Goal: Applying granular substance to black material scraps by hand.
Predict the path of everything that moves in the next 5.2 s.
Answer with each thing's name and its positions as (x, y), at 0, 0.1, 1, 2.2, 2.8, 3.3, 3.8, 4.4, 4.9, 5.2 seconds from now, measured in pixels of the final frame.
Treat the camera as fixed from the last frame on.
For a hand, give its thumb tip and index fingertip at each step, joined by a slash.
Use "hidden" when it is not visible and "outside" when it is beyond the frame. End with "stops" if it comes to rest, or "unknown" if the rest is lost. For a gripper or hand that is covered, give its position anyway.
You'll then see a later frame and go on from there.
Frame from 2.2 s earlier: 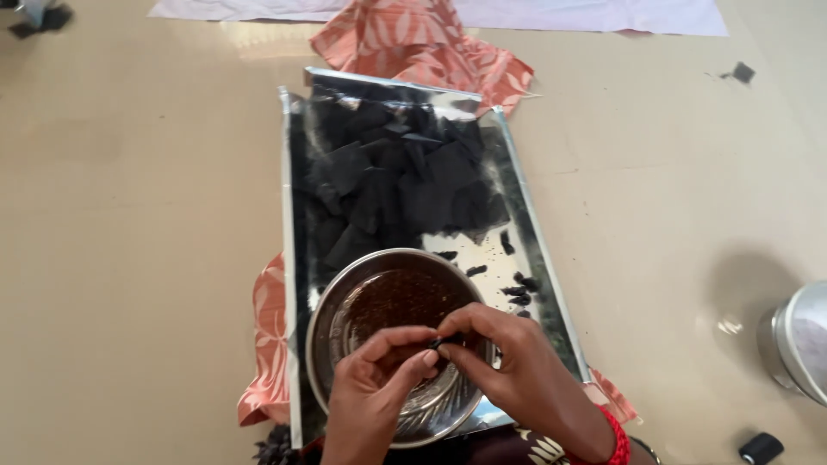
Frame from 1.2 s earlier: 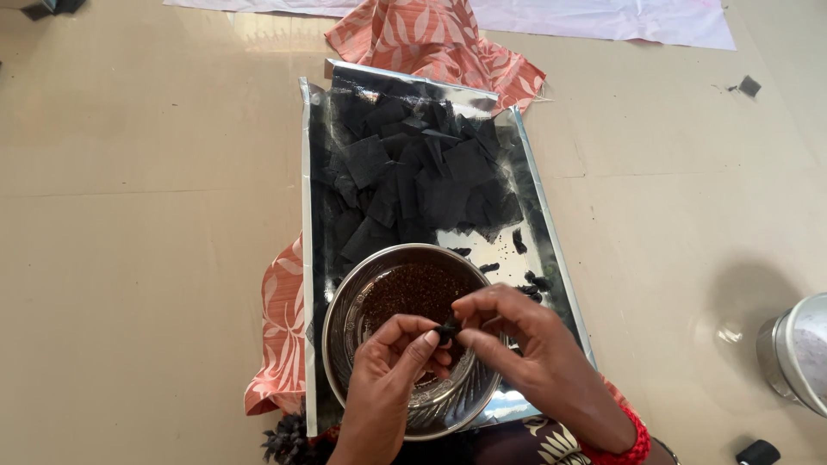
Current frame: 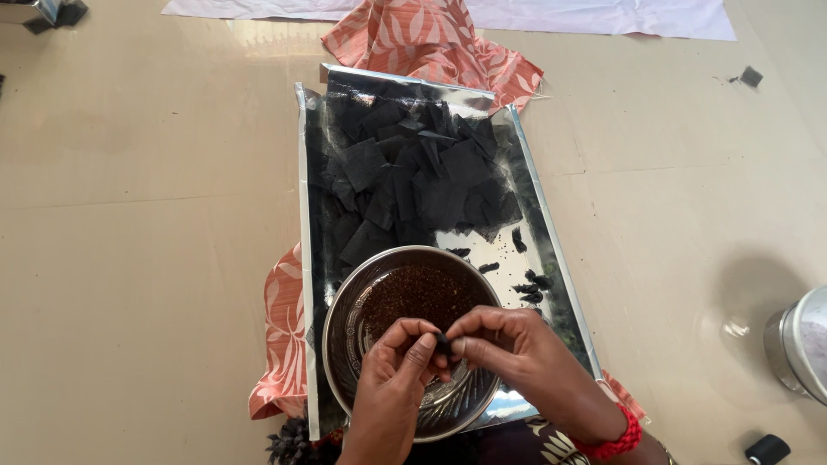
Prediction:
right hand: (459, 342)/(447, 342) (459, 349)/(448, 351) (469, 332)/(470, 332) (447, 344)/(441, 333) (479, 315)/(471, 297) (460, 343)/(441, 327) (463, 322)/(461, 327) (471, 326)/(458, 322) (460, 332)/(456, 321) (455, 357)/(443, 340)

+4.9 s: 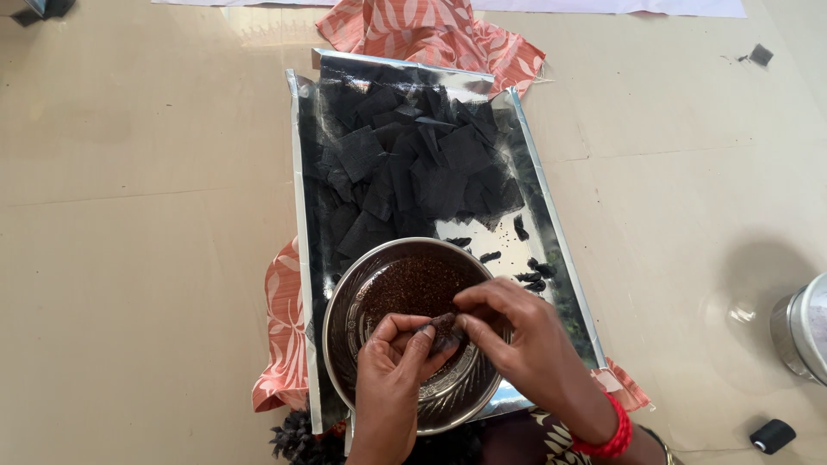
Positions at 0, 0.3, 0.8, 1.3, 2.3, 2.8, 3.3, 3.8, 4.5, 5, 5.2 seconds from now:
small black fabric scrap: (443, 331) (438, 329) (436, 331) (441, 338) (447, 339) (446, 338) (446, 347) (445, 348) (453, 343) stops
left hand: (428, 326)/(434, 324) (425, 327)/(433, 325) (428, 330)/(432, 326) (430, 333)/(436, 329) (430, 331)/(437, 329) (437, 335)/(439, 333) (438, 339)/(448, 333) (441, 344)/(440, 335) (443, 341)/(448, 329) (445, 340)/(443, 336) (446, 340)/(449, 336)
right hand: (461, 324)/(456, 313) (455, 350)/(443, 333) (449, 370)/(435, 354) (454, 348)/(446, 328) (480, 317)/(464, 302) (466, 335)/(457, 320) (461, 351)/(455, 337) (460, 352)/(450, 336) (462, 341)/(458, 333) (449, 354)/(449, 342) (460, 337)/(453, 339)

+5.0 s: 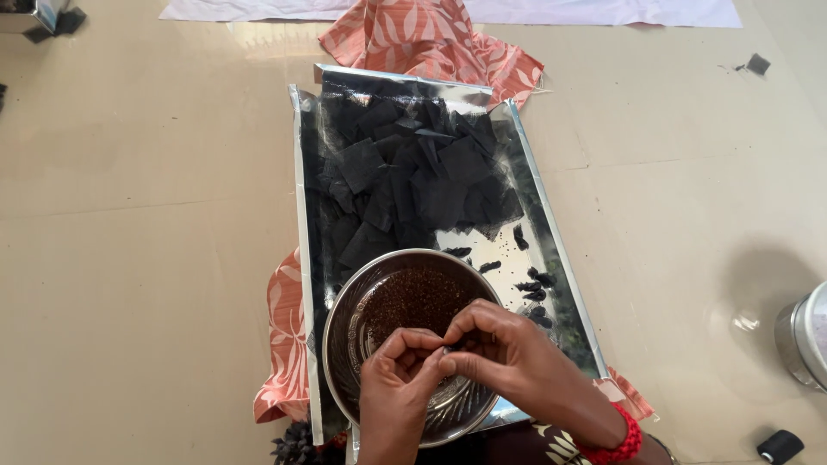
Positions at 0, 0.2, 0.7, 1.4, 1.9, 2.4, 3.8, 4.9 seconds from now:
small black fabric scrap: (535, 296) (535, 296) (535, 296) (535, 296) (535, 296) (535, 296) (535, 296) (515, 284)
left hand: (445, 350)/(443, 346) (446, 350)/(449, 345) (438, 350)/(443, 344) (456, 368)/(454, 359) (437, 358)/(429, 355) (437, 364)/(426, 354) (451, 386)/(443, 384) (433, 361)/(438, 348)
right hand: (448, 363)/(449, 351) (459, 346)/(452, 349) (449, 371)/(439, 342) (470, 352)/(458, 351) (465, 371)/(455, 344) (456, 356)/(453, 345) (470, 376)/(478, 394) (520, 295)/(517, 284)

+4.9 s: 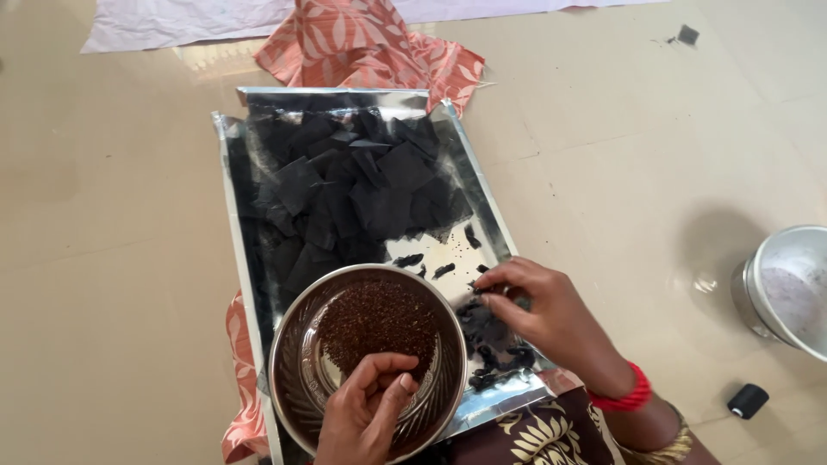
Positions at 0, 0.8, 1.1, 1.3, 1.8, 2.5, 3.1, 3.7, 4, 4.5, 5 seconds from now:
small black fabric scrap: (481, 289) (404, 363) (408, 351) (403, 347) (405, 350) (398, 351) (390, 348) (399, 353) (397, 347) (396, 353) (393, 346)
left hand: (406, 379)/(411, 364) (404, 372)/(406, 362) (409, 366)/(409, 355) (404, 359)/(400, 341) (399, 362)/(403, 345) (385, 354)/(390, 343) (372, 344)/(371, 331) (382, 347)/(378, 334) (386, 346)/(387, 338) (388, 353)/(389, 340) (390, 352)/(392, 340)
right hand: (487, 300)/(483, 289) (412, 367)/(408, 362) (414, 350)/(416, 355) (411, 360)/(403, 341) (413, 359)/(405, 341) (412, 349)/(406, 342) (406, 355)/(400, 346) (409, 347)/(398, 345) (408, 347)/(405, 340) (415, 351)/(401, 350) (402, 369)/(398, 344)

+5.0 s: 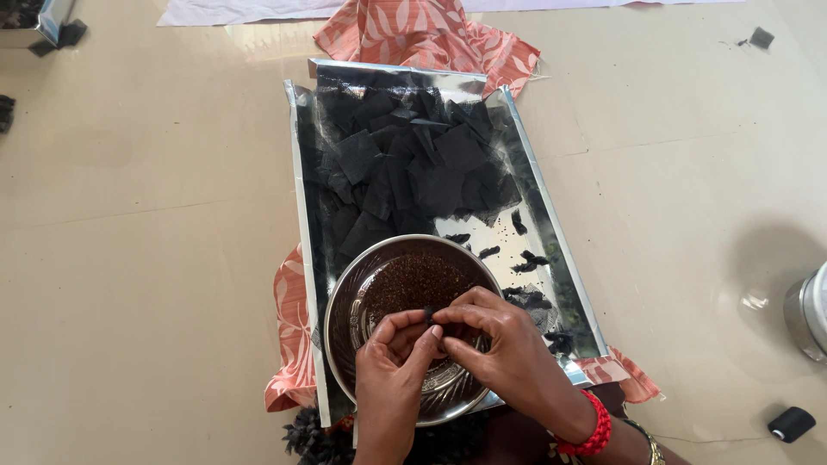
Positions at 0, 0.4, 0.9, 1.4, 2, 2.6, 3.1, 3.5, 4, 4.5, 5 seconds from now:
left hand: (430, 326)/(431, 316) (420, 324)/(426, 311) (418, 325)/(419, 309) (422, 327)/(417, 304) (427, 327)/(416, 305) (423, 316)/(421, 304) (422, 321)/(433, 312) (425, 324)/(437, 312) (425, 326)/(442, 314) stops
right hand: (441, 343)/(438, 319) (448, 338)/(439, 317) (445, 338)/(436, 320) (450, 334)/(435, 318) (454, 329)/(441, 314) (454, 329)/(437, 310) (450, 340)/(436, 314) (446, 350)/(435, 330) (448, 347)/(442, 334) (449, 337)/(450, 329) (474, 322)/(469, 305)

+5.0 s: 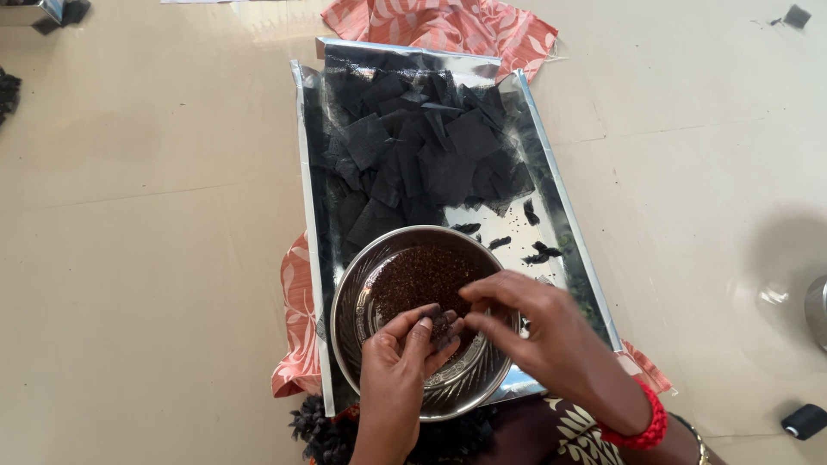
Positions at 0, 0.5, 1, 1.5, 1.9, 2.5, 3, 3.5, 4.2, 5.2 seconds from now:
right hand: (477, 314)/(472, 296) (457, 318)/(448, 306) (456, 315)/(445, 309) (451, 316)/(439, 307) (458, 315)/(452, 289) (443, 341)/(439, 323) (460, 311)/(456, 310) (447, 339)/(431, 322) (475, 306)/(459, 273) (455, 331)/(450, 319)

